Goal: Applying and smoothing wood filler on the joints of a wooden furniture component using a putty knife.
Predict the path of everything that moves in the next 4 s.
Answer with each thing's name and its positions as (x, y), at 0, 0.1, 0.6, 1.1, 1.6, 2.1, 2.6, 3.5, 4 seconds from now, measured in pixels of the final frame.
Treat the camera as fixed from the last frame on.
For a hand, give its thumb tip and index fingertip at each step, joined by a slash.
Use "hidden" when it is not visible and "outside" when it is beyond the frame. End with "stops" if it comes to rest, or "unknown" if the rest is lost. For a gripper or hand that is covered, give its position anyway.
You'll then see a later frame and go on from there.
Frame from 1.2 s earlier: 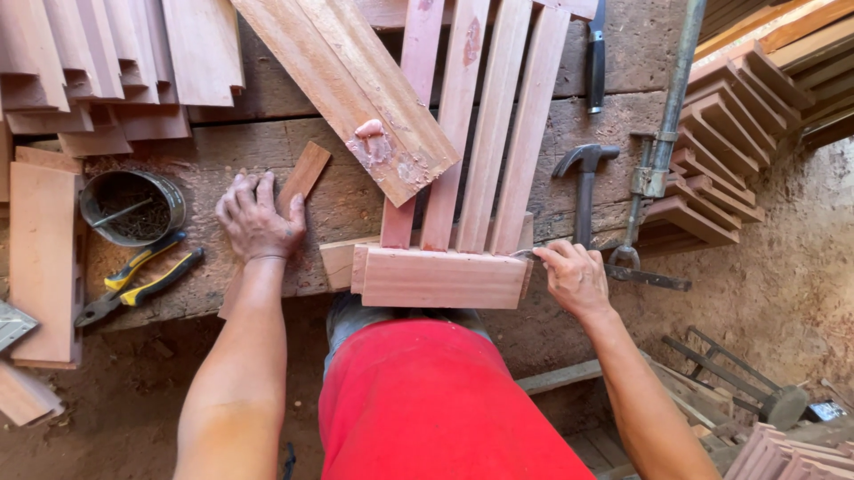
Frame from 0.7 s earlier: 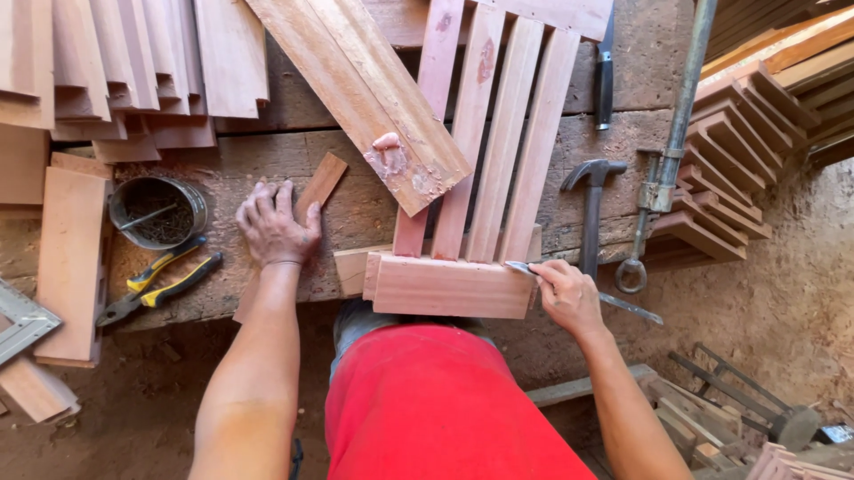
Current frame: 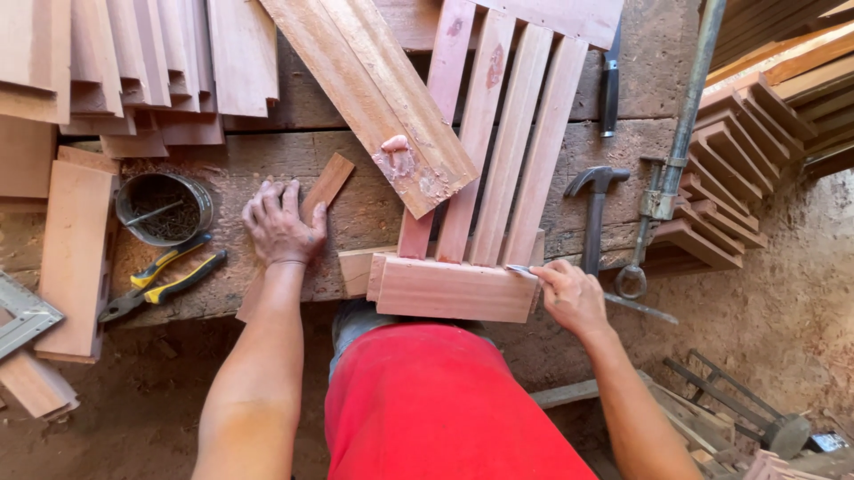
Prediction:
long thin metal putty blade: (604, 296) (599, 300) (597, 295) (605, 280) (617, 295) (590, 281) (608, 277) (587, 271) (557, 264)
left hand: (323, 206)/(295, 182) (322, 205)/(295, 181) (321, 205)/(294, 182) (323, 203)/(296, 180) (321, 201)/(294, 179) (318, 195)/(291, 173) (317, 194)/(291, 170) (301, 186)/(271, 162) (392, 298)/(367, 240)
right hand: (543, 282)/(534, 276) (538, 286)/(527, 279) (538, 285)/(531, 273) (546, 275)/(541, 270) (558, 282)/(551, 275) (541, 276)/(536, 274) (543, 264)/(537, 258) (533, 261)/(523, 256) (501, 259)/(491, 252)

